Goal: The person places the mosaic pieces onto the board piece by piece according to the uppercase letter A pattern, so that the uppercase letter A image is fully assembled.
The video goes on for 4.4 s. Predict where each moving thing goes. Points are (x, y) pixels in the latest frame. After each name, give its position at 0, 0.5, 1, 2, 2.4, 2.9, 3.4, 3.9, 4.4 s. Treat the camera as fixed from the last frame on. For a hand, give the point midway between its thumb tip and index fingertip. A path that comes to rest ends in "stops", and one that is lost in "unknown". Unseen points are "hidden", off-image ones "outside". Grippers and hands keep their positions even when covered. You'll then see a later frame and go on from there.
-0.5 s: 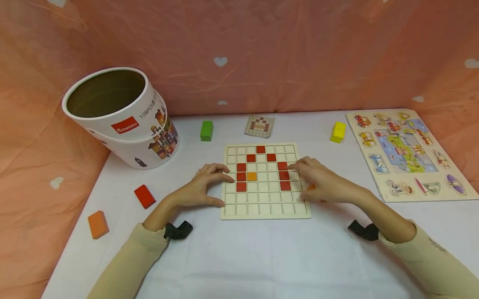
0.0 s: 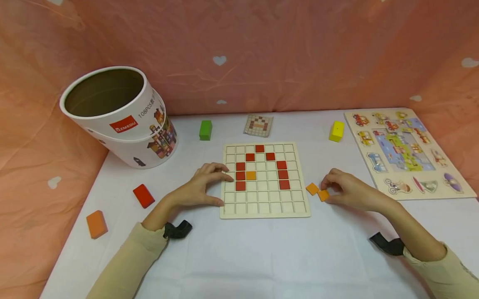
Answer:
orange square mosaic tile: (323, 195) (320, 196) (272, 170) (261, 175) stops
orange square mosaic tile: (312, 189) (312, 189) (312, 189) (312, 189) (311, 189) (312, 189) (291, 177) (273, 174) (274, 175)
right hand: (320, 197) (313, 194) (271, 169) (270, 173) (304, 184) (309, 189) (288, 173) (271, 171) (272, 176)

